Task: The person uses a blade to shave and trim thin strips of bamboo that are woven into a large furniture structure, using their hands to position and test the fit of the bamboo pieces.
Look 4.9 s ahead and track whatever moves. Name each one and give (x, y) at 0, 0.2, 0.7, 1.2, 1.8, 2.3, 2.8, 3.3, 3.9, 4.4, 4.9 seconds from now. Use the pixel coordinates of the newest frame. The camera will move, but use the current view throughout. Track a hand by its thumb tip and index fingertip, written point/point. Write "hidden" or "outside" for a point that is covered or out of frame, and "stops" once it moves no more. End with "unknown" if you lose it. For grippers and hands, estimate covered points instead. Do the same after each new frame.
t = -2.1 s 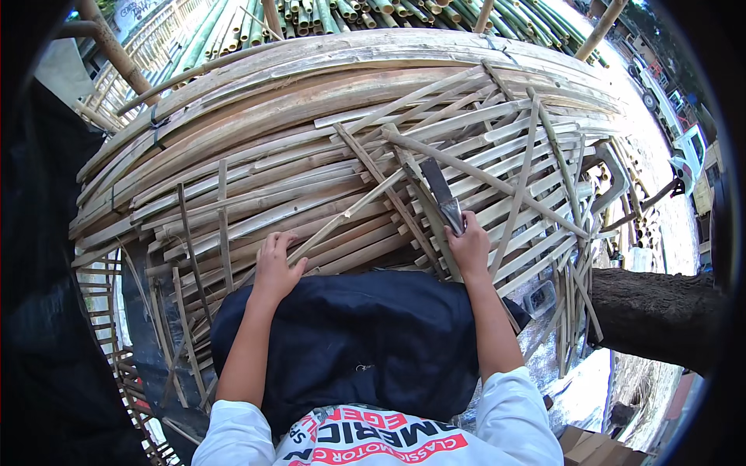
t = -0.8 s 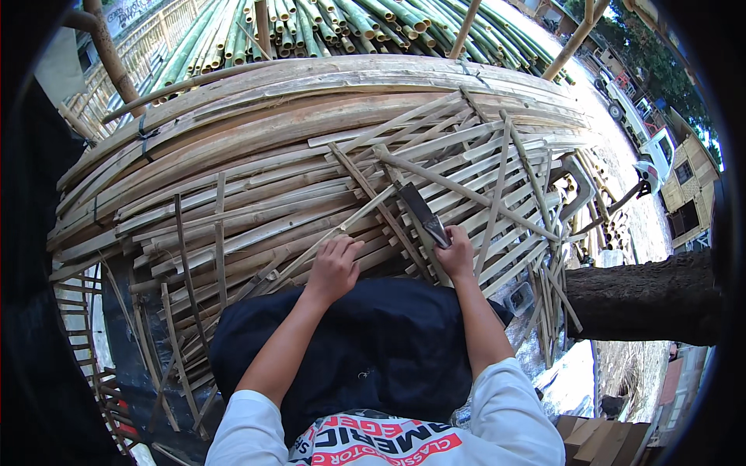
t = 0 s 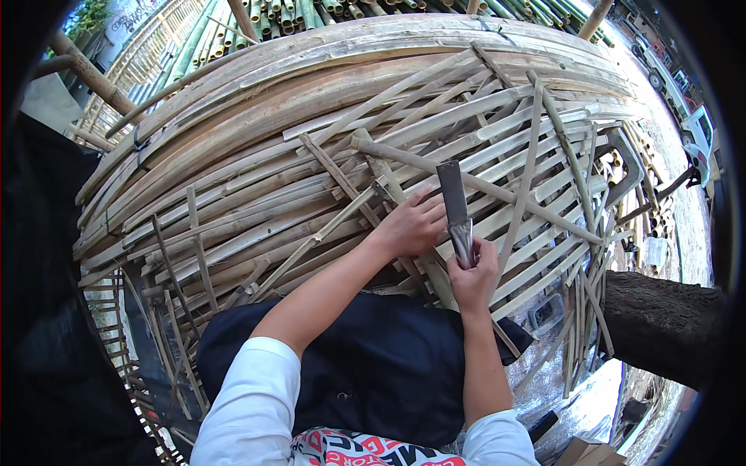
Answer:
metal machete blade: (457, 213) (459, 214) (438, 207) (433, 184) (434, 172) (431, 164) (418, 163) (418, 160) (419, 158) (411, 160) (378, 152)
left hand: (443, 232)/(448, 214) (448, 228)/(452, 211) (452, 228)/(462, 209) stops
right hand: (457, 256)/(470, 240) (457, 257)/(470, 242) (453, 236)/(461, 215) (454, 193)/(465, 169) (459, 160)/(456, 146) (457, 151)/(450, 140) (455, 142)/(448, 134) (452, 136)/(443, 125) (455, 141)/(446, 130) (445, 129)/(435, 124) (404, 177)/(407, 158)

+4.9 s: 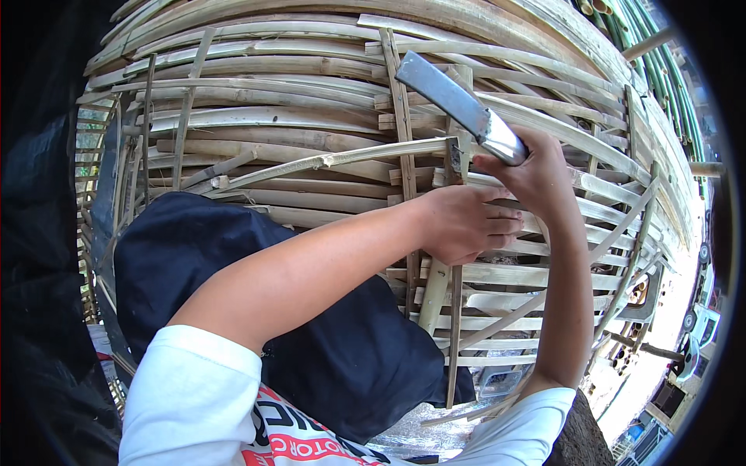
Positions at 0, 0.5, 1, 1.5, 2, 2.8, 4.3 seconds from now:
metal machete blade: (466, 110) (457, 112) (457, 110) (454, 117) (416, 127) (484, 108) (496, 119)
dark narrow bamboo strip: (456, 277) (458, 280) (458, 278) (460, 278) (458, 280) (465, 268) (462, 257)
pale thin bamboo strip with a knot: (328, 160) (328, 160) (328, 160) (328, 160) (328, 160) (320, 164) (342, 168)
left hand: (478, 250)/(511, 237) (478, 254)/(515, 238) (473, 251)/(513, 236) (474, 253)/(514, 238) (477, 250)/(508, 242) (388, 166)/(389, 143) (478, 204)/(442, 138)
right hand: (479, 161)/(494, 141) (463, 155)/(489, 140) (461, 152)/(489, 137) (462, 158)/(489, 140) (460, 158)/(468, 134) (483, 160)/(494, 145) (473, 148)/(479, 154)

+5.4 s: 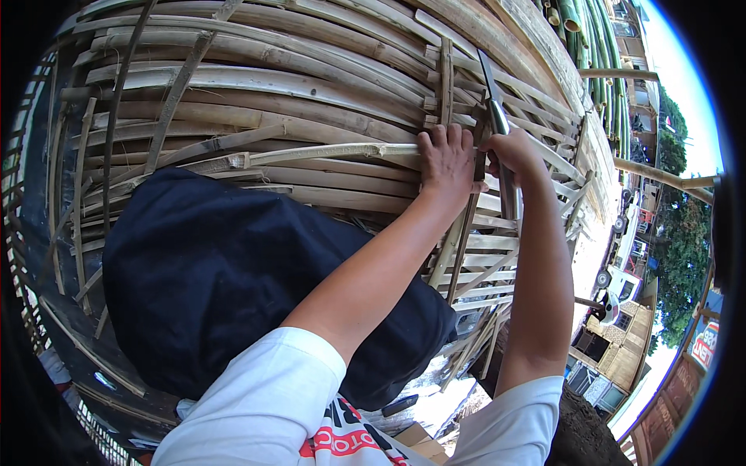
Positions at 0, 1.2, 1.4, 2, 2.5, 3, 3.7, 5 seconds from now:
metal machete blade: (498, 116) (482, 120) (500, 153) (481, 189) (484, 185) stops
dark narrow bamboo strip: (466, 227) (462, 241) (465, 243) (465, 243) (465, 243) (465, 243) (462, 248) (459, 241)
left hand: (477, 190)/(457, 137) (461, 180)/(449, 131) (470, 185)/(452, 131) (471, 187)/(445, 131) (465, 190)/(440, 129) (465, 186)/(441, 130) (437, 250)/(464, 241) (435, 257)/(467, 250)
right hand: (485, 144)/(487, 151) (473, 158)/(480, 150) (484, 174)/(488, 171) (472, 219)/(487, 208) (481, 216)/(497, 196) (490, 213)/(505, 195) (486, 216)/(501, 192) (491, 215)/(499, 189)

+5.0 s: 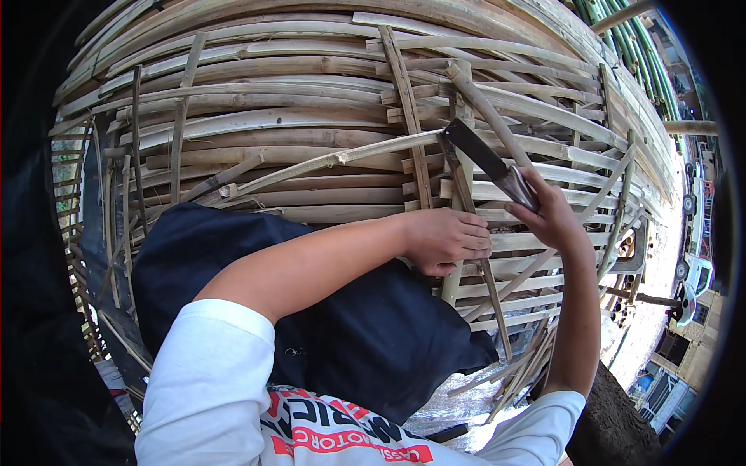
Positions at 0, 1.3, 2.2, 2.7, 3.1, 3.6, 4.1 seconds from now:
metal machete blade: (494, 168) (518, 180) (520, 251) (516, 260) (530, 261) (509, 188) (500, 176)
left hand: (452, 268)/(490, 256) (452, 273)/(489, 253) (473, 261)/(480, 254) (487, 245)/(493, 236) (493, 245)/(506, 232) (491, 240)/(493, 231) (490, 246)/(489, 235)
right hand: (509, 209)/(514, 175) (508, 231)/(524, 211) (484, 283)/(508, 271) (485, 289)/(503, 283) (508, 294)/(519, 285) (516, 241)/(534, 205) (523, 227)/(531, 180)

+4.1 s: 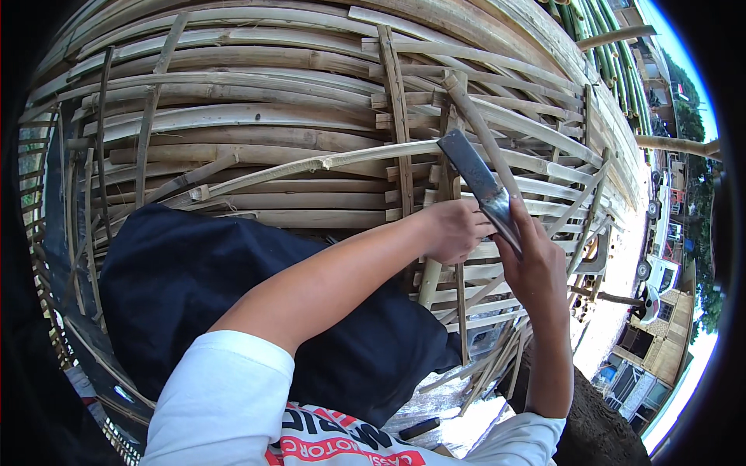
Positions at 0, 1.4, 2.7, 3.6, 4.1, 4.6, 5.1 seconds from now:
metal machete blade: (485, 190) (473, 187) (473, 183) (514, 165) (509, 147) (459, 116) (466, 110)
left hand: (466, 252)/(464, 242) (463, 251)/(454, 241) (460, 259)/(450, 248) (473, 250)/(465, 239) (461, 254)/(464, 239) (463, 250)/(484, 231) (461, 251)/(472, 239)
right hand: (504, 239)/(516, 196) (489, 238)/(493, 203) (495, 239)/(496, 200) (504, 222)/(523, 195) (485, 197)/(504, 175) (453, 163)/(477, 145) (452, 155)/(476, 143)

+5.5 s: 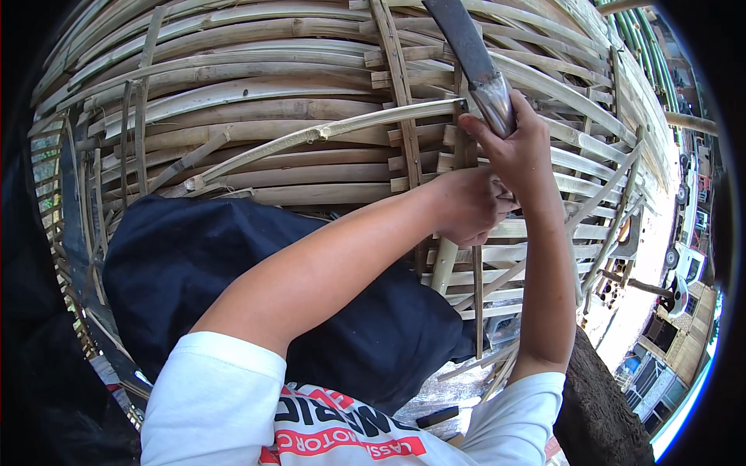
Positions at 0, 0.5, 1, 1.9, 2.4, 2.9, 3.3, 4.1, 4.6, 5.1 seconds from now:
metal machete blade: (476, 62) (471, 62) (515, 115) (508, 130) (525, 119) (492, 104) (475, 62) (516, 108) (503, 139) (502, 132)
right hand: (465, 116)/(491, 96) (460, 105)/(487, 96) (525, 176)/(544, 135) (543, 192)/(535, 146) (537, 195)/(550, 148) (523, 150)/(513, 116) (455, 115)/(489, 82) (520, 154)/(536, 124) (530, 191)/(537, 145) (521, 183)/(521, 146)

